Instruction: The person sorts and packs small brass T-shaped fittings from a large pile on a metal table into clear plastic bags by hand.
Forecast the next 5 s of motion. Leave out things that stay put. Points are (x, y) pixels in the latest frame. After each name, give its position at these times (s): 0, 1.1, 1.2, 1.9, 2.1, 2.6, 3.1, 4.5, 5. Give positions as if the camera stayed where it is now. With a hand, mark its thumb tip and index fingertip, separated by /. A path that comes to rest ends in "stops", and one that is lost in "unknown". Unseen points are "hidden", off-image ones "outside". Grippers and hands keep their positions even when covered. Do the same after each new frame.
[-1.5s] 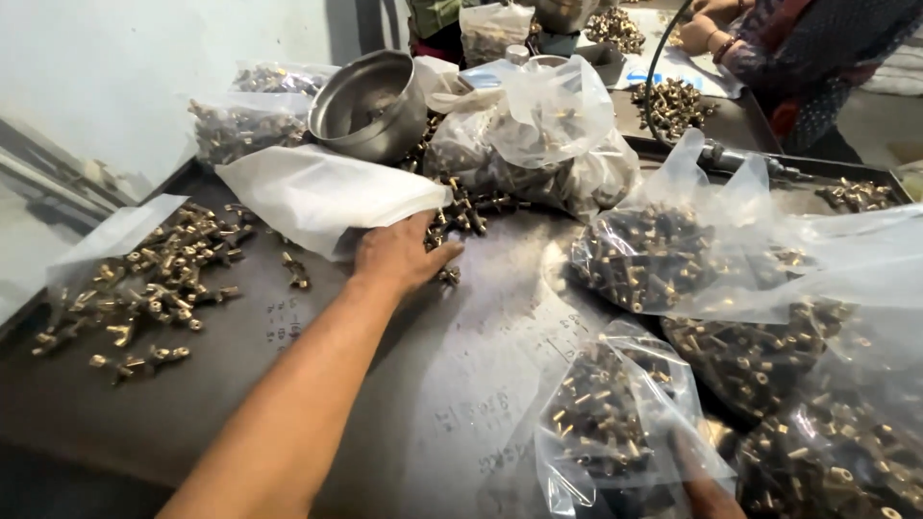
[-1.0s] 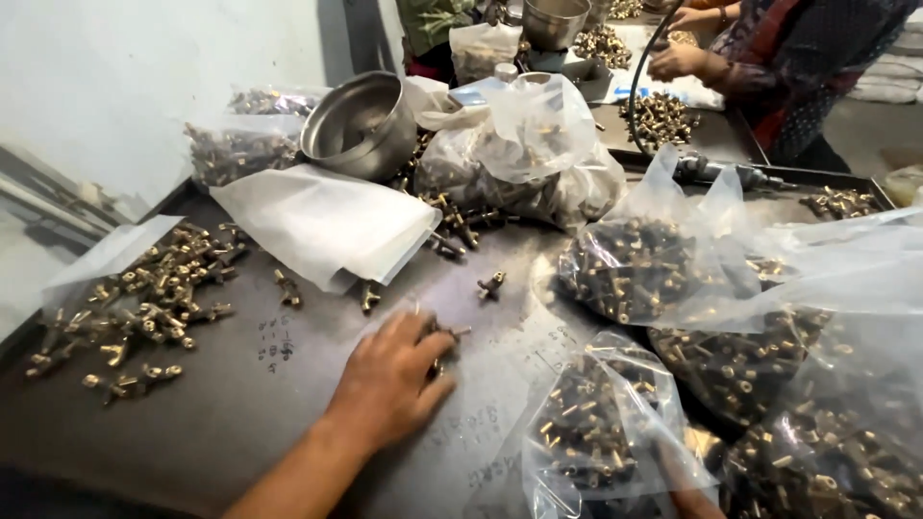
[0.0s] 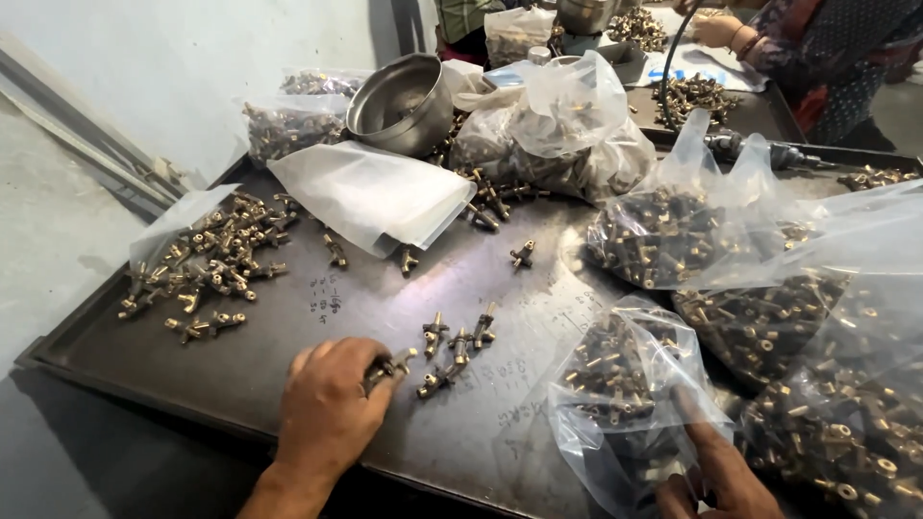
clear plastic bag filled with brass fittings: (627, 392) (628, 393) (628, 392) (627, 392) (654, 395) (691, 390) (662, 399) (685, 314) (631, 276)
handful of brass T-fittings: (457, 350) (457, 350) (477, 339) (498, 341) (680, 369) (724, 401) hidden hidden hidden
small cluster of brass T-fittings: (385, 371) (363, 367) stops
left hand: (397, 382)/(382, 354) (501, 363)/(456, 286) (512, 361)/(473, 291) (525, 344)/(507, 325) (673, 369)/(637, 329) (667, 462)/(674, 328) (579, 454)/(557, 431) (630, 172)/(611, 213) (542, 217)/(536, 210)
right hand: (677, 481)/(686, 396) (672, 472)/(680, 392) (667, 472)/(679, 393) (683, 441)/(690, 331) (683, 430)/(682, 308) (715, 436)/(699, 321) (720, 457)/(706, 349) (802, 216)/(796, 129) (634, 390)/(643, 340)

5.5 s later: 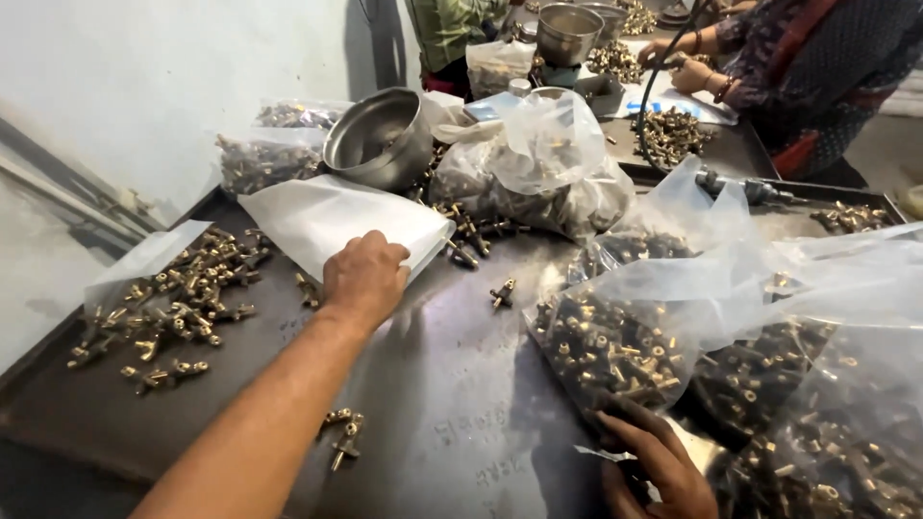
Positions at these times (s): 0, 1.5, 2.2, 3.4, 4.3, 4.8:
clear plastic bag: (346, 223) (593, 433) outside (715, 510) (673, 447) (674, 451)
small cluster of brass T-fittings: (342, 432) (342, 432) (342, 432) (342, 432) (351, 439) (362, 445)
small cluster of brass T-fittings: (163, 375) (163, 375) (163, 375) (163, 375) (163, 375) (183, 387)
left hand: (407, 271)/(407, 260) (628, 349)/(611, 379) (662, 501)/(650, 467) outside/(582, 475) (349, 448)/(335, 410) (213, 396)/(189, 373)
right hand: (611, 467)/(602, 415) (613, 485)/(614, 450) outside outside outside/(614, 495) outside/(609, 489)

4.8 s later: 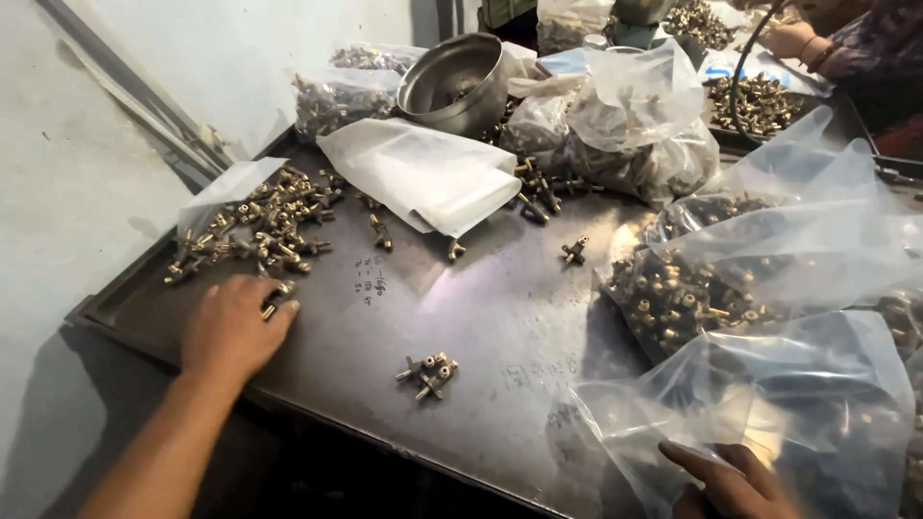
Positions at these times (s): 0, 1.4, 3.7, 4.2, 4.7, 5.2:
clear plastic bag: (750, 418) (736, 444) hidden hidden (709, 419) (718, 436)
small cluster of brass T-fittings: (428, 375) (507, 371) hidden hidden hidden hidden
small cluster of brass T-fittings: (271, 298) (504, 399) hidden hidden hidden hidden
large handful of brass T-fittings: hidden hidden (262, 235) (278, 209) (436, 333) (502, 380)
left hand: (300, 310)/(278, 286) (540, 401)/(539, 371) (452, 305)/(430, 286) (328, 228)/(297, 189) (421, 382)/(423, 295) (462, 416)/(459, 336)
right hand: (693, 484)/(676, 445) (634, 481)/(641, 369) unknown

